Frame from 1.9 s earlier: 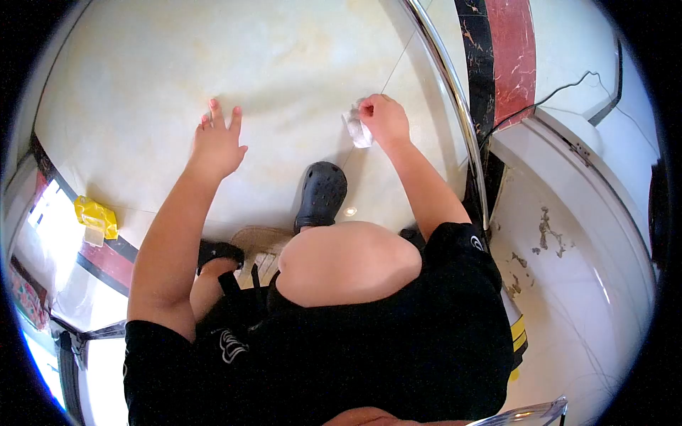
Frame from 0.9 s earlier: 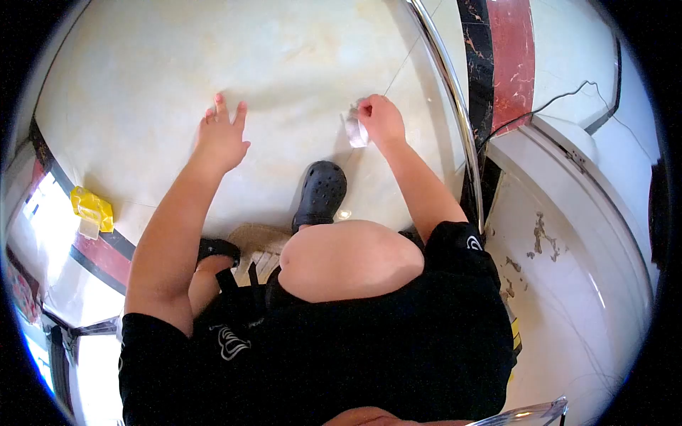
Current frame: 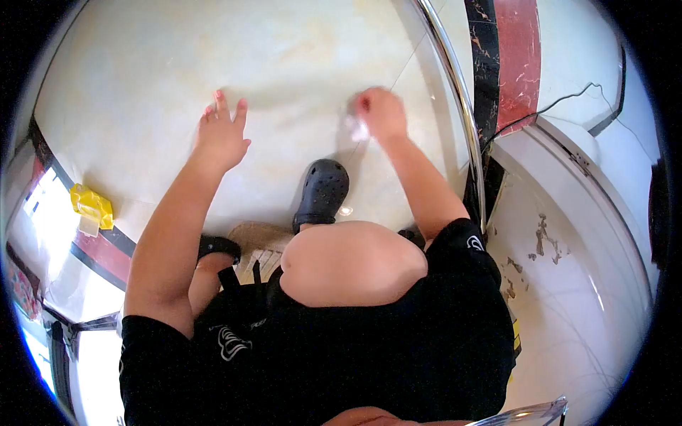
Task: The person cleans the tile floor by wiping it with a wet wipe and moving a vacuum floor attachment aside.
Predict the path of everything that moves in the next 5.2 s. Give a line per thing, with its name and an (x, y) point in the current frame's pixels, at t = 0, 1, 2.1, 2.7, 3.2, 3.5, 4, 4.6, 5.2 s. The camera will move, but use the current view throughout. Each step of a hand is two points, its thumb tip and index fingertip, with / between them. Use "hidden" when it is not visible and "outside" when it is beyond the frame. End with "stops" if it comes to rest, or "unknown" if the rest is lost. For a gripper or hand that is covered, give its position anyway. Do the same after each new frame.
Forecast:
white wet wipe: (358, 125) (362, 74) (366, 76) (366, 79) (385, 69) (396, 65) (399, 55) (451, 74) hidden
right hand: (357, 109)/(360, 109) (370, 74)/(369, 67) (381, 85)/(367, 68) (381, 89)/(367, 74) (397, 83)/(390, 61) (404, 79)/(400, 60) (409, 73)/(405, 50) (455, 78)/(465, 68) (438, 84)/(444, 67)

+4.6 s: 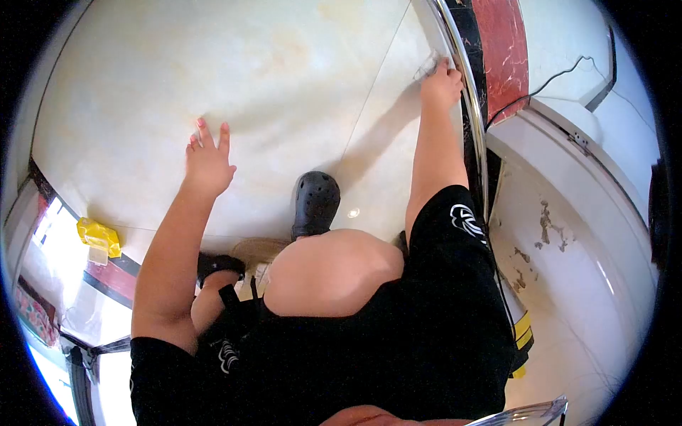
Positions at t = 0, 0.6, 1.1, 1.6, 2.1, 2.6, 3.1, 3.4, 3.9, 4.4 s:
white wet wipe: (433, 67) hidden hidden hidden (436, 93) (351, 125) (439, 141) (372, 84) (368, 112) (364, 140)
right hand: (437, 71)/(447, 59) (421, 80)/(425, 62) (414, 86)/(413, 66) (412, 91)/(411, 72) (440, 100)/(446, 84) (360, 129)/(356, 109) (435, 144)/(449, 140) (373, 89)/(386, 67) (442, 150)/(452, 147) (364, 147)/(372, 121)

